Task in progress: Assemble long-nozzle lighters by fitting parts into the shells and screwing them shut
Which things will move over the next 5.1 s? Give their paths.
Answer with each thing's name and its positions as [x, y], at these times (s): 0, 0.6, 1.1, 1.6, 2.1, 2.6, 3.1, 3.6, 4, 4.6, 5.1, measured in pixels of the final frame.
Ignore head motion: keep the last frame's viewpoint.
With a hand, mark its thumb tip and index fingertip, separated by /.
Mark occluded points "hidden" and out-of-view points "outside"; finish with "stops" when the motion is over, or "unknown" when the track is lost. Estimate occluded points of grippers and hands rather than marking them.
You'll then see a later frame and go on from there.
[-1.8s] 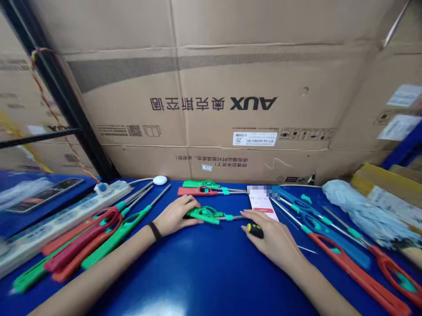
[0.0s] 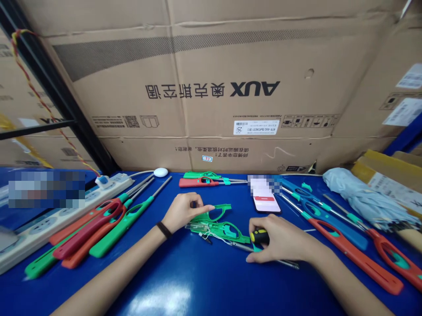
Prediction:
black and yellow screwdriver: [261, 237] [251, 246] [257, 241] [251, 245] [249, 253] [243, 233] [247, 236] [258, 224] [256, 225] [257, 222] [240, 260]
green lighter shell cover half: [210, 213] [200, 208] stops
green lighter shell base half: [220, 233] [210, 241] [214, 239] [214, 230] [215, 228] [211, 227] [218, 238] [219, 236] [219, 236] [219, 236] [214, 237]
metal lighter nozzle with wired igniter: [276, 260] [263, 254] [254, 250] [233, 244] [232, 250] [252, 244] [252, 244] [252, 244] [252, 244] [252, 244] [268, 226]
clear lighter fuel tank: [198, 227] [188, 236] hidden hidden hidden [193, 226] [201, 228] [193, 206] [179, 220] [192, 215] [203, 219]
teal plastic trigger: [228, 231] [220, 240] [220, 237] [224, 223] [224, 221] [223, 226] [231, 236] [239, 224] [236, 222] stops
left hand: [213, 207]/[198, 212] [205, 202]/[198, 202] [215, 259]/[219, 232] [215, 267]/[222, 224] [213, 238]/[218, 222] [198, 229]/[204, 223] [207, 233]/[211, 229] [196, 209]/[196, 212] [194, 215]/[179, 224] [201, 217]/[196, 219] [202, 224]/[211, 221]
right hand: [250, 262]/[255, 240] [239, 265]/[230, 239] [250, 254]/[250, 250] [236, 265]/[234, 242] [246, 265]/[242, 262] [255, 239]/[218, 216] [249, 238]/[231, 233] [252, 224]/[250, 227] [247, 226]/[251, 229] [244, 227]/[249, 227] [236, 265]/[228, 261]

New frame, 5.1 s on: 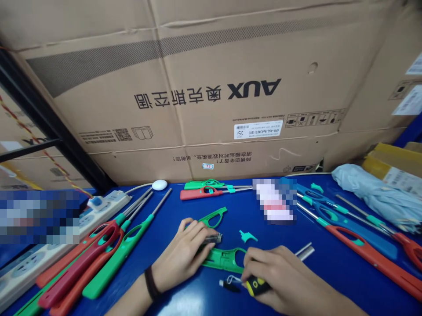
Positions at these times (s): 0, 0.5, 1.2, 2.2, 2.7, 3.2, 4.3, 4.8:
green lighter shell base half: [226, 260] [228, 265] [229, 267] [229, 273] [229, 275] [230, 275] [229, 277] [237, 279]
metal lighter nozzle with wired igniter: [297, 258] [304, 266] [307, 267] [304, 268] [303, 266] [304, 264] [302, 264] [309, 259]
clear lighter fuel tank: [212, 239] [214, 242] [217, 247] [217, 247] [217, 247] [218, 247] [214, 247] [206, 253]
left hand: [211, 244]/[220, 239] [214, 247]/[224, 240] [204, 268]/[207, 269] [209, 271]/[210, 273] [205, 237]/[204, 240] [212, 243]/[212, 246] [210, 252]/[208, 244] [202, 256]/[199, 251]
right hand: [255, 291]/[245, 287] [257, 299]/[249, 296] [253, 282]/[242, 279] [255, 291]/[242, 289] [255, 293]/[243, 291] [253, 288]/[246, 291] [252, 291]/[244, 293] [254, 292]/[257, 287]

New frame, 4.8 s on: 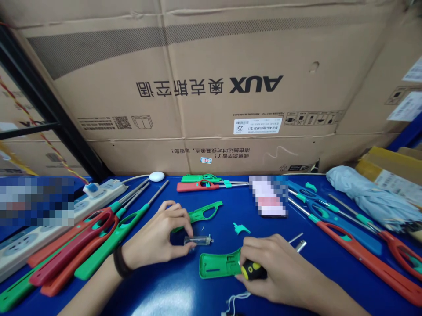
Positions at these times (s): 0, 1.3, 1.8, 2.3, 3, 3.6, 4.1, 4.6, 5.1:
black and yellow screwdriver: [254, 270] [262, 231] [263, 229] [263, 228] [265, 234] [266, 256] [267, 256] [270, 261] [271, 260]
green lighter shell base half: [228, 264] [241, 257] [241, 257] [241, 257] [244, 257] [237, 258] stops
metal lighter nozzle with wired igniter: [297, 249] [279, 278] [279, 278] [278, 272] [278, 269] [251, 263] [249, 264] [254, 268] [317, 297]
left hand: [194, 244]/[192, 239] [201, 238]/[209, 237] [222, 293]/[222, 269] [234, 290]/[233, 286] [232, 271]/[244, 270] [232, 267]/[239, 257] [228, 258]/[231, 257] [237, 256]/[241, 251] [231, 256]/[237, 252]
right hand: [243, 279]/[246, 275] [251, 232]/[249, 225] [257, 229]/[254, 230] [254, 227]/[252, 228] [248, 242]/[255, 234] [260, 266]/[259, 269] [255, 270]/[253, 261] [266, 273]/[264, 272] [271, 273]/[269, 271]

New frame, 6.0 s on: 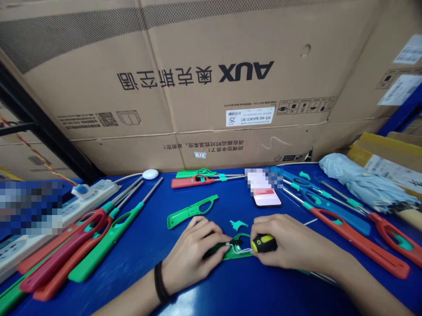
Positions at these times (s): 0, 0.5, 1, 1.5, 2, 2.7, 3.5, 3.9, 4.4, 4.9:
black and yellow screwdriver: [264, 244] [265, 244] [261, 243] [261, 241] [260, 240] [258, 239] [267, 238] [266, 238] [267, 235] [263, 237]
green lighter shell base half: [234, 249] [235, 251] [230, 252] [232, 246] [233, 245] [234, 243] stops
metal lighter nozzle with wired igniter: [306, 271] [305, 272] [309, 273] [303, 273] [303, 269] [302, 269] [301, 270] [300, 268] [299, 265] [313, 266]
left hand: [227, 246]/[234, 242] [228, 247]/[237, 245] [227, 265]/[236, 246] [228, 255]/[233, 249] [230, 255]/[232, 250] [229, 255]/[233, 250] [226, 249]/[231, 249] stops
right hand: [264, 250]/[259, 253] [259, 257]/[259, 252] [253, 261]/[252, 250] [252, 252]/[252, 244] [260, 247]/[256, 252] [254, 245]/[252, 247] [264, 262]/[268, 246] [262, 246]/[267, 247] [266, 247]/[264, 249] [260, 246]/[255, 242]

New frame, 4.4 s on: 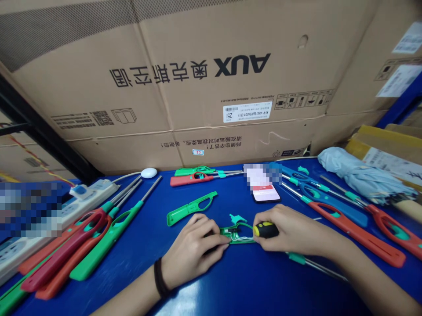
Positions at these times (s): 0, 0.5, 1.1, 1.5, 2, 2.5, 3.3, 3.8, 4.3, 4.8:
black and yellow screwdriver: [266, 230] [262, 231] [264, 228] [261, 228] [259, 231] [258, 227] stops
green lighter shell base half: [234, 235] [233, 235] [233, 234] [233, 234] [228, 235] [227, 241] stops
metal lighter nozzle with wired igniter: [297, 258] [311, 258] [314, 257] [246, 237] [241, 238] [294, 255] [297, 256] [295, 255] [241, 239] [240, 239]
clear lighter fuel tank: hidden hidden hidden hidden [192, 229] [210, 230] [214, 227] [216, 228] [218, 229] [219, 231]
left hand: [226, 244]/[232, 244] [226, 243]/[232, 243] [225, 242]/[231, 242] [226, 243]/[232, 241] [192, 233]/[191, 227] [211, 235]/[213, 230] [210, 230]/[216, 227] [212, 230]/[219, 227] [216, 231]/[222, 228] [218, 233]/[224, 229]
right hand: [265, 241]/[262, 244] [259, 241]/[254, 237] [260, 234]/[255, 239] [261, 238]/[254, 237] [258, 238]/[246, 237] [247, 234]/[239, 234] [244, 231]/[240, 232] [243, 231]/[242, 232] stops

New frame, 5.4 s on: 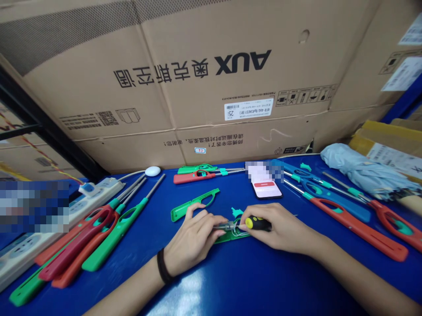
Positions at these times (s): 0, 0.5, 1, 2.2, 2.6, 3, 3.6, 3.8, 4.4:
clear lighter fuel tank: [223, 226] [223, 227] [222, 226] [223, 228] [223, 225] [223, 227] [222, 227] [221, 226] [216, 233]

